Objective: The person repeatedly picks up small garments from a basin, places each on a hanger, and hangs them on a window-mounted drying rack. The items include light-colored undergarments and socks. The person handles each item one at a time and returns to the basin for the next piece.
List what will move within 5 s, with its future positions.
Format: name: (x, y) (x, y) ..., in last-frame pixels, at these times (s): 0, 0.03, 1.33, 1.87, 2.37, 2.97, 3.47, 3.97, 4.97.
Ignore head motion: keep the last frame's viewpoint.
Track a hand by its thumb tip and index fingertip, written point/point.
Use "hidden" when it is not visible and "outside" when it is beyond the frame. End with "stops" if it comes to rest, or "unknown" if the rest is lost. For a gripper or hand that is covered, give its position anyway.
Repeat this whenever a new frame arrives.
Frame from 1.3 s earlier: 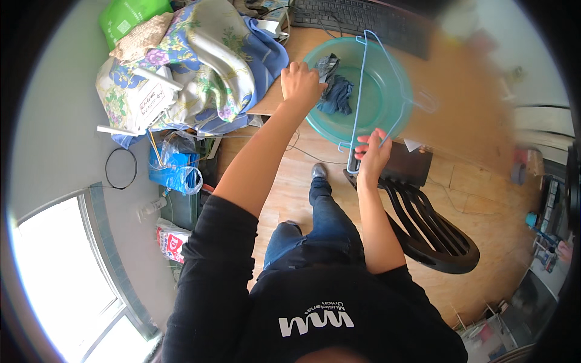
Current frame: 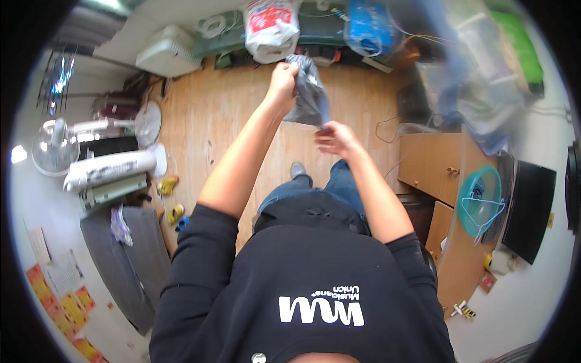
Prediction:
gray underwear: (309, 93) (297, 103) (307, 61) (311, 84) (312, 117) (367, 88) (333, 73) (330, 43) (267, 36)
light blue wire hanger: (478, 214) (478, 214) (478, 214) (478, 214) (478, 214) (478, 214) (475, 203) (513, 175) (351, 4)
left hand: (308, 58)/(309, 65) (300, 65)/(301, 72) (222, 56)/(227, 51) (224, 58)/(231, 49) (256, 113)/(254, 110) (297, 44)/(316, 40) (306, 26)/(325, 21) outside outside
right hand: (337, 115)/(332, 121) (315, 126)/(309, 133) (394, 43)/(390, 41) (389, 76)/(388, 62) (384, 85)/(382, 72) (444, 157)/(451, 147) (476, 218)/(470, 216) (529, 185)/(529, 179) (392, 3)/outside

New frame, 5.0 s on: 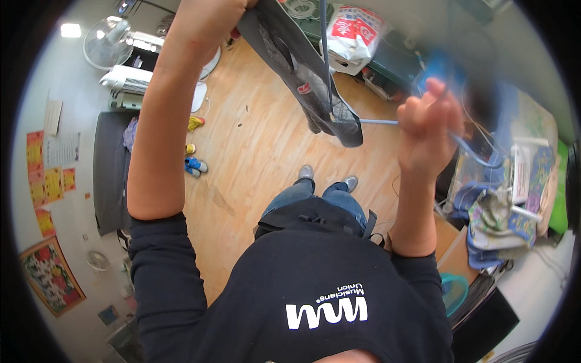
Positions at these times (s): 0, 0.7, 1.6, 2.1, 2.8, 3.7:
gray underwear: (300, 77) (236, 59) (182, 16) (178, 4) (156, 14) outside
light blue wire hanger: (372, 104) (215, 34) (167, 7) outside (144, 11) hidden
left hand: outside/(270, 0) (211, 36)/(217, 31) (167, 40)/(170, 36) (172, 17)/(171, 16) (146, 27)/(146, 25) unknown
right hand: (444, 107)/(425, 76) (265, 25)/(269, 27) outside (171, 4)/(175, 3) outside (130, 34)/(152, 4)

